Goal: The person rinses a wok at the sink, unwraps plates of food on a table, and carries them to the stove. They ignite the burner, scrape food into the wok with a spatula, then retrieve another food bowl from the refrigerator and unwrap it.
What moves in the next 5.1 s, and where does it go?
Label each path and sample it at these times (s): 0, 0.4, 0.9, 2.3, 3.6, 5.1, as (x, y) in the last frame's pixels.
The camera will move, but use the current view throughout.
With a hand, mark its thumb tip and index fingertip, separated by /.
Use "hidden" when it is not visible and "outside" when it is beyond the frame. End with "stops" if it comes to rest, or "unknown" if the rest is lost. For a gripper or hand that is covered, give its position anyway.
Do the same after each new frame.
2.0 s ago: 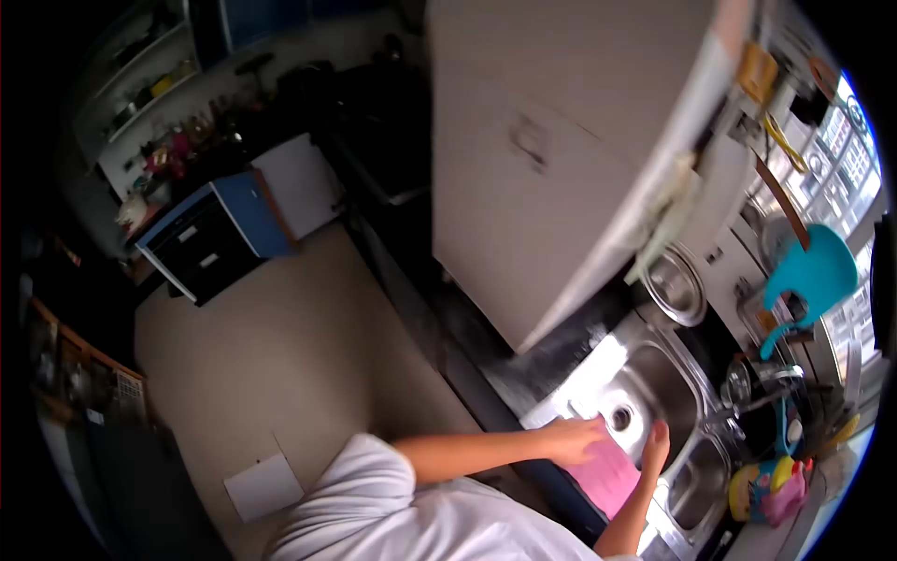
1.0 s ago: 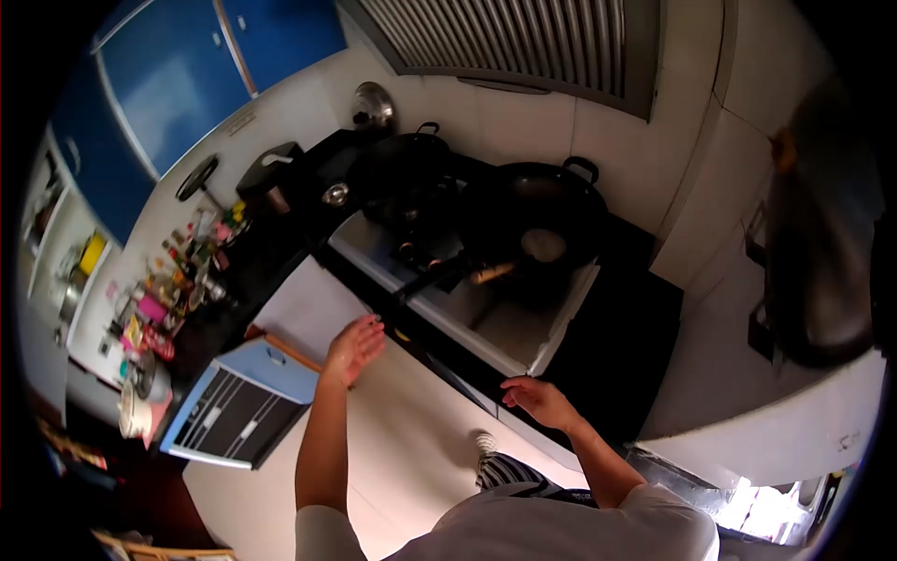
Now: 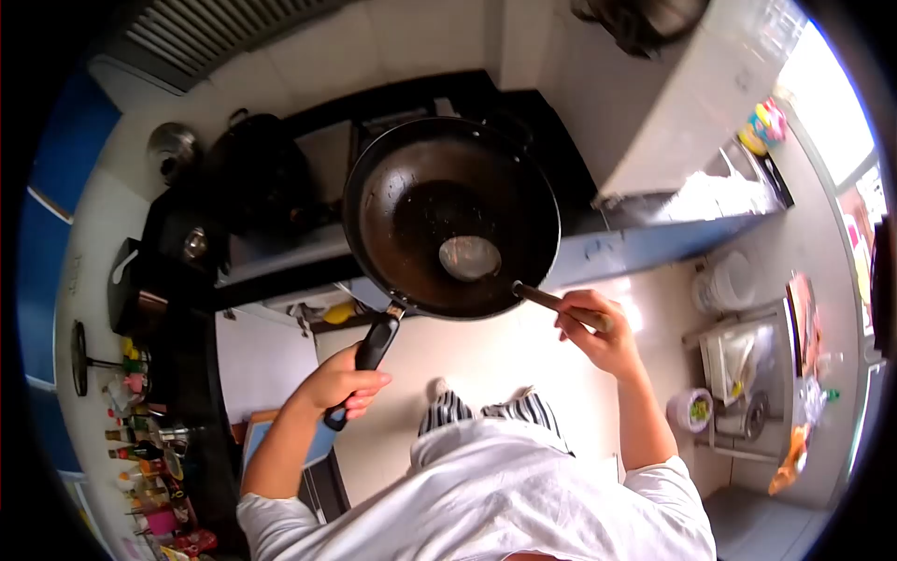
black wok: (451, 219) (652, 359) (753, 308) (711, 141) stops
metal spatula with wooden handle: (513, 283) (696, 423) (788, 357) (739, 152) (724, 155) (723, 152)
left hand: (389, 381)/(376, 373) (604, 462)/(595, 452) (746, 366)/(741, 358) (742, 185)/(737, 184) (735, 194)/(730, 194) (734, 194)/(730, 195)
right hand: (566, 322)/(564, 310) (705, 455)/(710, 446) (787, 387)/(792, 379) (749, 164)/(746, 158) (733, 157)/(734, 159) (733, 153)/(732, 154)

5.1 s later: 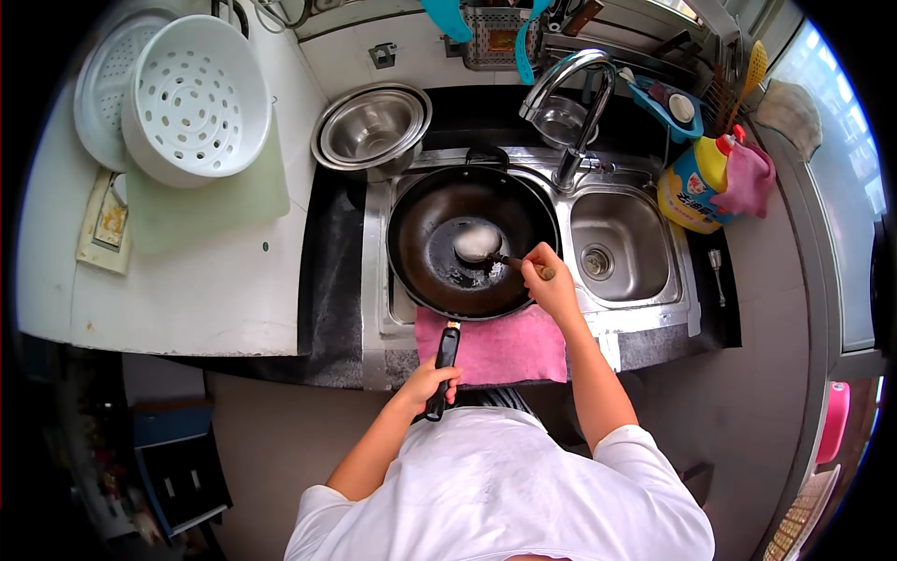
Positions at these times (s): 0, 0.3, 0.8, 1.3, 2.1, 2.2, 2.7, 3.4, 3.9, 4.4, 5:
black wok: (474, 243) (474, 242) (473, 252) (412, 437) (182, 490) (161, 473) (112, 335) (123, 276) (127, 270) (127, 270) hidden
metal spatula with wooden handle: (506, 258) (499, 247) (496, 293) (406, 504) (219, 497) (195, 476) (122, 356) (125, 299) (142, 289) hidden hidden
left hand: (460, 371)/(453, 369) (462, 369)/(453, 369) (426, 385)/(413, 380) (313, 503)/(303, 491) (202, 543)/(197, 539) (187, 533)/(184, 530) (128, 410)/(128, 411) (123, 343)/(124, 343) (148, 387)/(152, 387) (204, 508)/(205, 505) outside
right hand: (526, 264)/(529, 264) (516, 253)/(521, 254) (510, 316)/(518, 311) (428, 531)/(437, 532) (228, 512)/(228, 510) (198, 489)/(197, 487) (130, 389)/(123, 388) (128, 326)/(121, 324) (169, 365)/(173, 362) (159, 465)/(162, 461) (182, 542)/(185, 542)

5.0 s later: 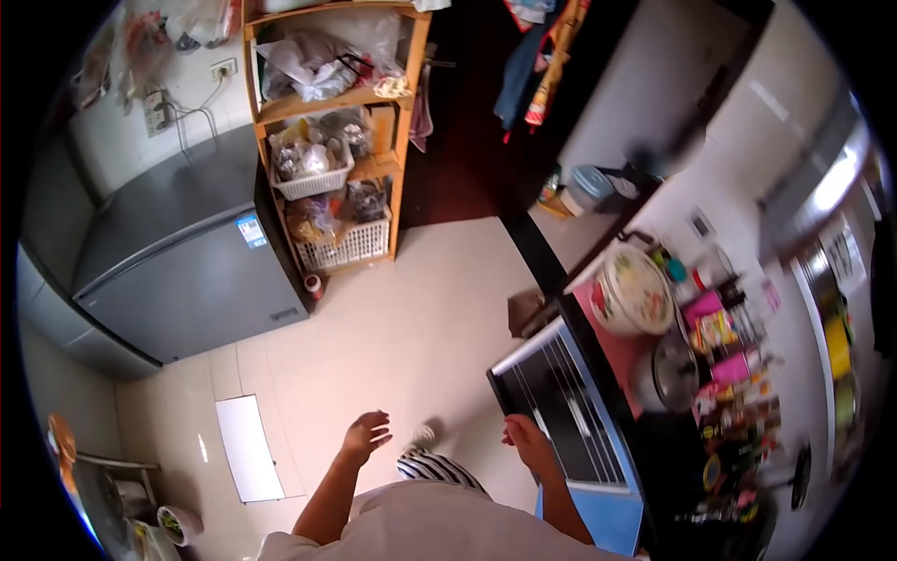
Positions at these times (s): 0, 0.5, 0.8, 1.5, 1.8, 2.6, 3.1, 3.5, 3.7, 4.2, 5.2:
white plate of stir-fried meat: hidden hidden hidden hidden (774, 335) (774, 335) (774, 335) (774, 335) (774, 335) (773, 339) (759, 279)
clear plastic wrap: hidden hidden hidden hidden hidden (775, 333) (775, 333) (775, 333) (775, 333) (773, 340) (760, 277)
left hand: (377, 414)/(385, 416) (347, 247)/(358, 249) (449, 139)/(453, 144) (564, 138)/(567, 142) (602, 141)/(604, 144) (673, 182)/(672, 185) (708, 204)/(707, 206) (713, 219)/(712, 221) (720, 231)/(719, 233) (746, 258)/(744, 260) (753, 268)/(752, 271)
right hand: (511, 426)/(506, 423) (482, 203)/(475, 203) (546, 177)/(541, 179) (617, 159)/(615, 162) (645, 173)/(643, 177) (696, 222)/(695, 226) (716, 234)/(713, 238) (735, 252)/(733, 255) (757, 270)/(756, 273) (767, 337)/(766, 340) (757, 282)/(756, 285)

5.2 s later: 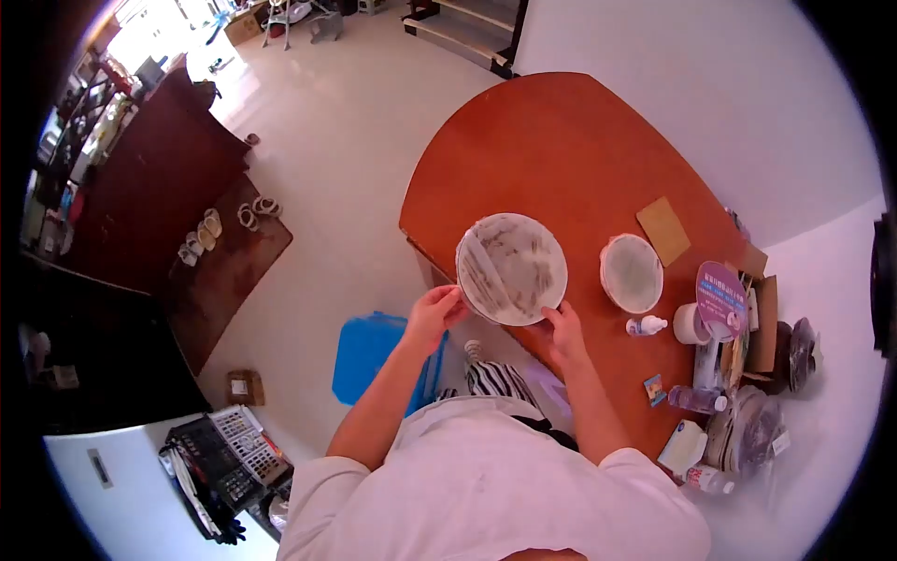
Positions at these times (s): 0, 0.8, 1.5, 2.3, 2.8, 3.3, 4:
white plate of stir-fried meat: (510, 269) (525, 299) (528, 300) (517, 299) (499, 276) (487, 259) (487, 259)
clear plastic wrap: (509, 268) (522, 301) (521, 294) (592, 237) (608, 236) (589, 449) (619, 490)
left hand: (454, 290)/(461, 290) (514, 321)/(512, 306) (498, 310)/(495, 293) (484, 322)/(479, 306) (460, 301)/(454, 293) (419, 370)/(421, 363) (396, 383)/(398, 375)
right hand: (544, 307)/(540, 294) (540, 340)/(543, 327) (527, 329)/(529, 325) (618, 210)/(616, 212) (650, 234)/(642, 225) (598, 462)/(597, 458) (610, 487)/(618, 488)

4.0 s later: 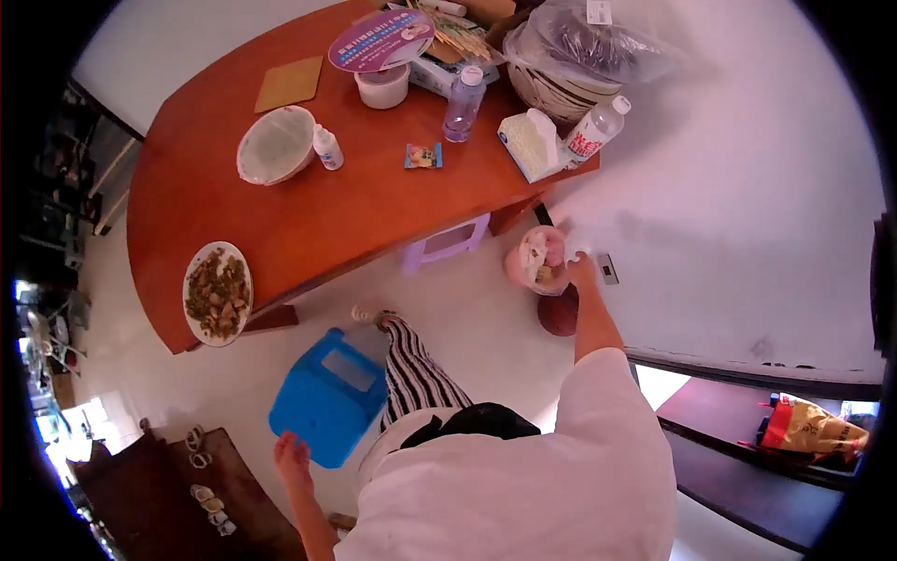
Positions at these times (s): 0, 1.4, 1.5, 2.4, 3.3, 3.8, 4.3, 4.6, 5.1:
white plate of stir-fried meat: (217, 293) (217, 293) (217, 293) (217, 293) (217, 293) (217, 293) (217, 293) (205, 306) (215, 317)
patterned bowl of green vegetables: (276, 146) (250, 178) (253, 193) (291, 227) (291, 227) (291, 227) (291, 227) (291, 227) (285, 220)
clear plastic wrap: (275, 143) (246, 177) (248, 191) (311, 210) (505, 263) (584, 268) (539, 261) hidden hidden
left hand: (289, 440)/(286, 433) (197, 232)/(208, 220) (192, 233)/(205, 221) (304, 244)/(309, 223) (342, 323)/(351, 302) (269, 391)/(272, 380) (253, 392)/(257, 382) (202, 357)/(206, 348) (211, 368)/(205, 361)
right hand: (567, 258)/(577, 248) (262, 176)/(260, 166) (264, 185)/(262, 175) (305, 224)/(301, 218) (534, 267)/(537, 258) (600, 269)/(600, 253) (556, 305)/(555, 289) (357, 272)/(353, 264) (297, 229)/(293, 220)

